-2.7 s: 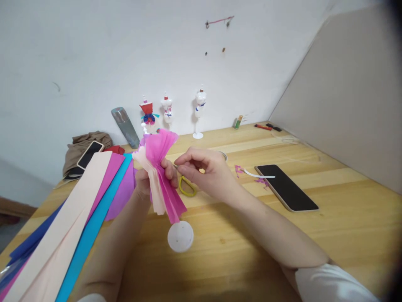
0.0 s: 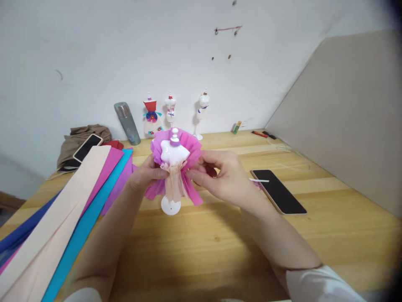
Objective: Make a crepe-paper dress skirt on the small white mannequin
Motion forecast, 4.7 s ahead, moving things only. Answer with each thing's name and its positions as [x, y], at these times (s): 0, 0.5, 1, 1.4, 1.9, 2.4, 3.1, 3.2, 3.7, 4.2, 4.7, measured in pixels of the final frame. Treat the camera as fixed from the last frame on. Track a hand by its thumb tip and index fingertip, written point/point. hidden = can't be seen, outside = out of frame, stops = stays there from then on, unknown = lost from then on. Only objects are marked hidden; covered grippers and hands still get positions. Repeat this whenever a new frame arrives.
small white mannequin with pink, purple and peach crepe-paper dress: [173, 169] [174, 167] [179, 161] [180, 159] [177, 156] [180, 155] [159, 141] [166, 143] [179, 150] [170, 145] [180, 151]
left hand: [169, 174]/[174, 159] [173, 169]/[176, 155] [179, 162]/[185, 153] [184, 158]/[185, 154] [182, 154]/[182, 150] [185, 154]/[184, 150] [168, 139]/[164, 137] [174, 143]/[169, 142] [187, 150]/[183, 147] [179, 144]/[175, 142] [187, 151]/[186, 148]
right hand: [186, 171]/[197, 179] [185, 167]/[193, 175] [186, 160]/[193, 167] [185, 159]/[190, 165] [181, 159]/[189, 164] [185, 157]/[188, 163] [230, 128]/[232, 125] [220, 134]/[220, 130] [193, 155]/[190, 158] [218, 139]/[218, 141] [187, 156]/[193, 162]

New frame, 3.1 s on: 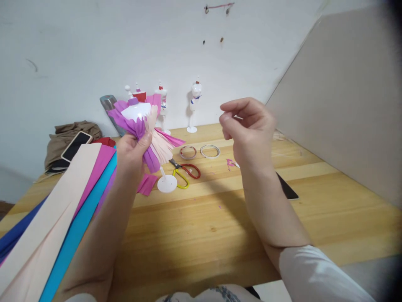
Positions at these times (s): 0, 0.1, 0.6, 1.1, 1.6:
small white mannequin with pink, purple and peach crepe-paper dress: [146, 134] [154, 136] [167, 142] [158, 138] [169, 144]
left hand: [155, 132]/[151, 129] [162, 135]/[158, 135] [176, 142]/[173, 139] [167, 136]/[164, 134] [176, 144]/[176, 141]
right hand: [221, 116]/[223, 112] [210, 123]/[210, 119] [183, 148]/[179, 150] [208, 128]/[207, 131] [177, 149]/[183, 155]

